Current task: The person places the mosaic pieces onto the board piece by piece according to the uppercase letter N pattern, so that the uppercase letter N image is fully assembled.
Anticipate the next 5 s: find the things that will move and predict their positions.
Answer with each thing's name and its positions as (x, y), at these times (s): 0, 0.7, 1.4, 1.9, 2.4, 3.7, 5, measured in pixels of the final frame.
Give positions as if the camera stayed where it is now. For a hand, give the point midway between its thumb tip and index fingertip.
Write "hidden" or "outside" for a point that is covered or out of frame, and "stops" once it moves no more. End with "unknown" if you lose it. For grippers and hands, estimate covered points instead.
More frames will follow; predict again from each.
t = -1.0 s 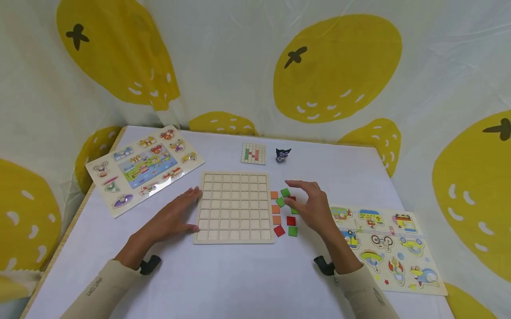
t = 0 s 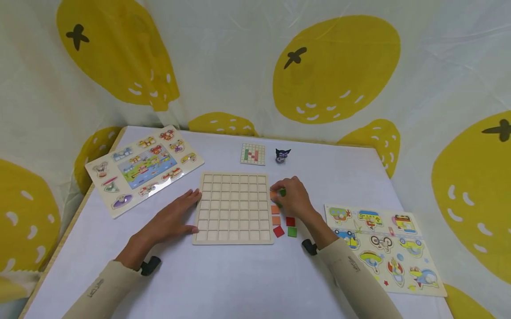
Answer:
orange square mosaic tile: (274, 195) (273, 194) (252, 192) (243, 195) stops
orange square mosaic tile: (275, 210) (275, 210) hidden hidden hidden (275, 211) (247, 206)
right hand: (277, 195) (278, 192) (259, 192) (250, 194) (250, 195) (278, 212) (253, 205)

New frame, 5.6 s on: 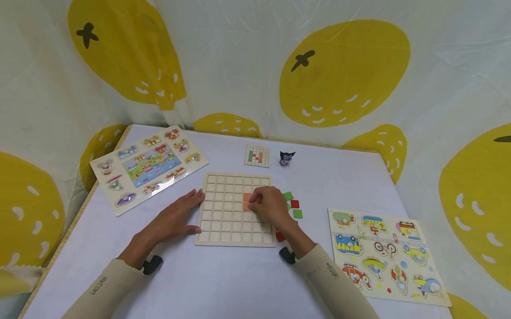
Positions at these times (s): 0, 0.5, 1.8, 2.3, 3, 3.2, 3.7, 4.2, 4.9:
orange square mosaic tile: hidden hidden (279, 224) (272, 220) (251, 217) (249, 216) stops
right hand: (253, 206) (257, 206) (284, 225) (277, 219) (257, 216) (255, 216) (253, 216) (265, 219) (284, 237)

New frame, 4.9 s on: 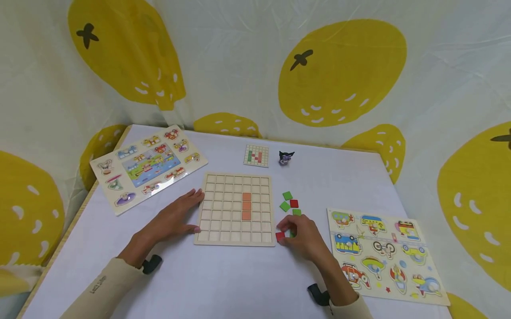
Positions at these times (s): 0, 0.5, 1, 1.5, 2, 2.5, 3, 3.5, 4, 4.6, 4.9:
red square mosaic tile: (280, 236) (281, 235) (263, 231) (249, 226) stops
red square mosaic tile: (293, 224) (293, 224) (293, 224) (293, 224) (293, 224) (293, 224) (293, 224) (293, 224) (289, 223) (281, 224) (274, 223)
right hand: (283, 237) (285, 238) (270, 230) (255, 225) (252, 224) (257, 225) (291, 223) (297, 224) (293, 225) (286, 222) (280, 221)

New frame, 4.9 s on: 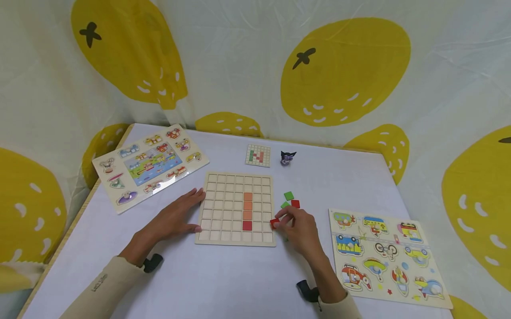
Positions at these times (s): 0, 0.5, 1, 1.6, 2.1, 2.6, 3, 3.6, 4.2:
red square mosaic tile: (275, 223) (259, 219) (247, 217) (238, 215) stops
right hand: (281, 222) (267, 218) (254, 215) (245, 214) (244, 214) (255, 208) (276, 204) (297, 200) (300, 205)

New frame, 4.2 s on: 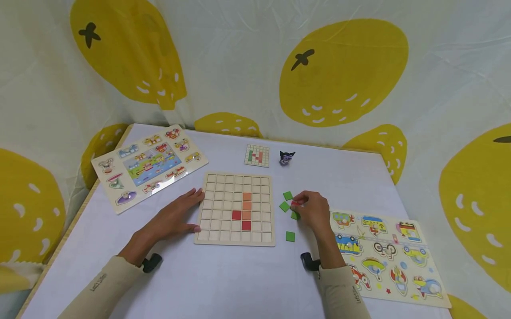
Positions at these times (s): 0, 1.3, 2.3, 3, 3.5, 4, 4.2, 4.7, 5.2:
red square mosaic tile: (295, 205) (268, 208) (238, 207) (227, 205) stops
right hand: (299, 205) (273, 205) (244, 205) (234, 203) (233, 204) (245, 197) (256, 195) (287, 193) (292, 197)

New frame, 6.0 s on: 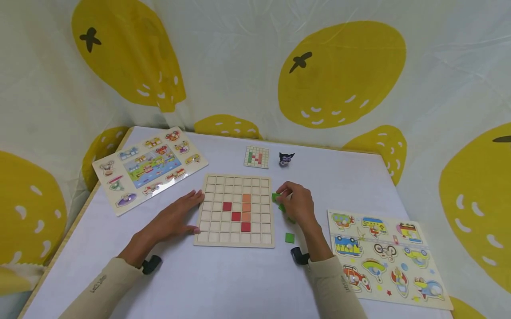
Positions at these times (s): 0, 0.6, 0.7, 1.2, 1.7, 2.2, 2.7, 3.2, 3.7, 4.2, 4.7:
green square mosaic tile: (275, 198) (251, 196) (247, 197) (232, 198) (224, 198) (218, 198) stops
right hand: (282, 196) (257, 196) (253, 196) (239, 197) (230, 195) (225, 196) (224, 196) (237, 196) (269, 203) (287, 207) (287, 210)

